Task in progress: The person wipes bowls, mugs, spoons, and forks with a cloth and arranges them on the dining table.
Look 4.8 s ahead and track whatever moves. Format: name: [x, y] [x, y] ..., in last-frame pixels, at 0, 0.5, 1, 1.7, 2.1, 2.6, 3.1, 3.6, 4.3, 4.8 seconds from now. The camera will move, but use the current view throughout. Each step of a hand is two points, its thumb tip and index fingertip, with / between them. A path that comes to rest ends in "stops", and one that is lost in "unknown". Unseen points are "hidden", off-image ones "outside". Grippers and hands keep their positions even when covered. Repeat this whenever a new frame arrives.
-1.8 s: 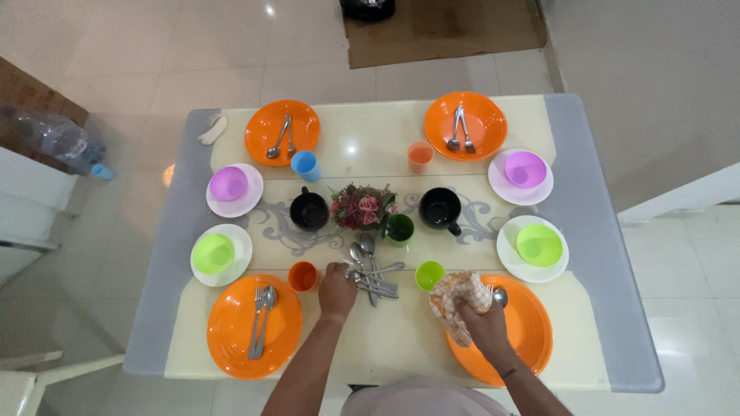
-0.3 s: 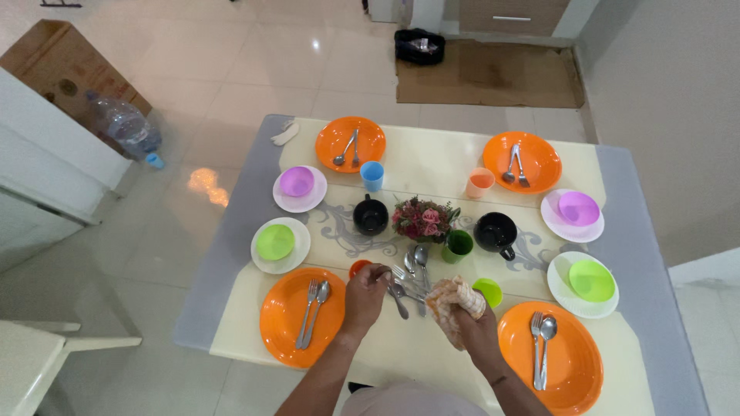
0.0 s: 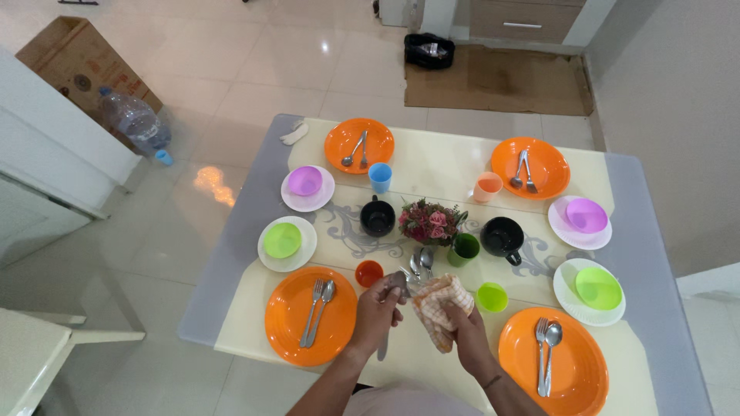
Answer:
checkered cloth: [441, 309] [438, 307] [464, 293] [455, 292] [456, 290] [455, 288] [453, 288] [469, 281] [430, 292] [436, 295]
metal spoon: [390, 306] [410, 310] [432, 314] [430, 315] [430, 314] [430, 315] [428, 315] [435, 289] [442, 280] [436, 291]
left hand: [397, 293]/[402, 282] [423, 327]/[425, 283] [421, 322]/[423, 323] [420, 323]/[422, 326] [419, 325]/[421, 327] [420, 324]/[422, 326] [415, 327]/[417, 328] [413, 317]/[417, 322] [425, 320]/[429, 315] [410, 296]/[402, 284]
right hand: [450, 304]/[444, 289] [432, 313]/[429, 302] [465, 288]/[462, 280] [454, 286]/[449, 280] [456, 284]/[450, 282] [454, 284]/[447, 280] [454, 286]/[450, 283] [469, 288]/[476, 264] [443, 288]/[426, 297] [435, 299]/[430, 304]

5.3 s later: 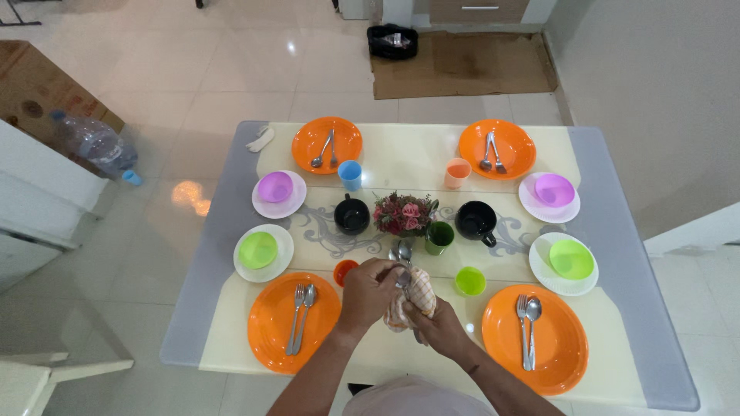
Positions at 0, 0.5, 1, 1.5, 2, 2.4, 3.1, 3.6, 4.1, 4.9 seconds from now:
checkered cloth: [412, 298] [430, 302] [435, 333] [433, 337] [447, 332] [445, 325] stops
metal spoon: [408, 295] [405, 275] [423, 218] [417, 217] [409, 234] [407, 244] [404, 263] stops
left hand: [399, 271]/[399, 268] [389, 242]/[387, 238] [427, 205]/[422, 203] [436, 215]/[431, 214] [434, 221]/[431, 221] [435, 225]/[430, 225] [376, 221]/[368, 216] [338, 229]/[324, 222] [339, 212]/[325, 203] [335, 214]/[321, 201]
right hand: [407, 305]/[407, 310] [427, 310]/[423, 304] [443, 342]/[440, 323] [451, 345]/[448, 320] [472, 327]/[469, 310] [501, 245]/[505, 247] [488, 220]/[490, 213] [488, 215]/[486, 206] [486, 209]/[484, 199] [474, 238]/[477, 227]

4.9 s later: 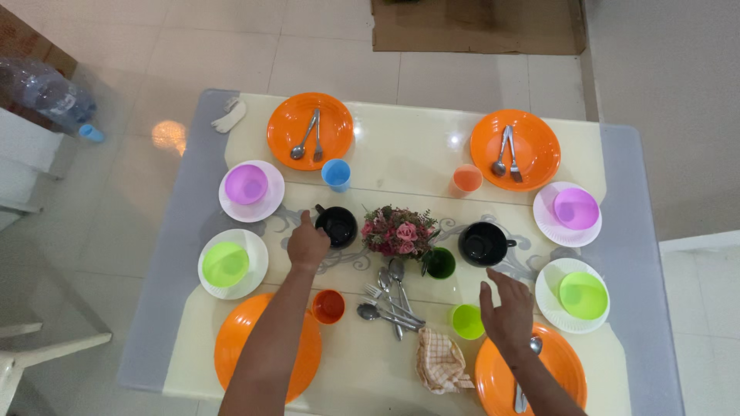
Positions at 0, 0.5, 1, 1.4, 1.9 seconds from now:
checkered cloth: [442, 361] [442, 361] [442, 366] [401, 363] [354, 394]
left hand: [320, 231]/[304, 212] [323, 233]/[299, 224] [314, 237]/[277, 225] [312, 343]/[307, 320] [339, 415]/[348, 379]
right hand: [484, 285]/[490, 271] [451, 322]/[453, 307] [418, 368]/[421, 332] [413, 372]/[408, 344] [370, 351]/[385, 330]

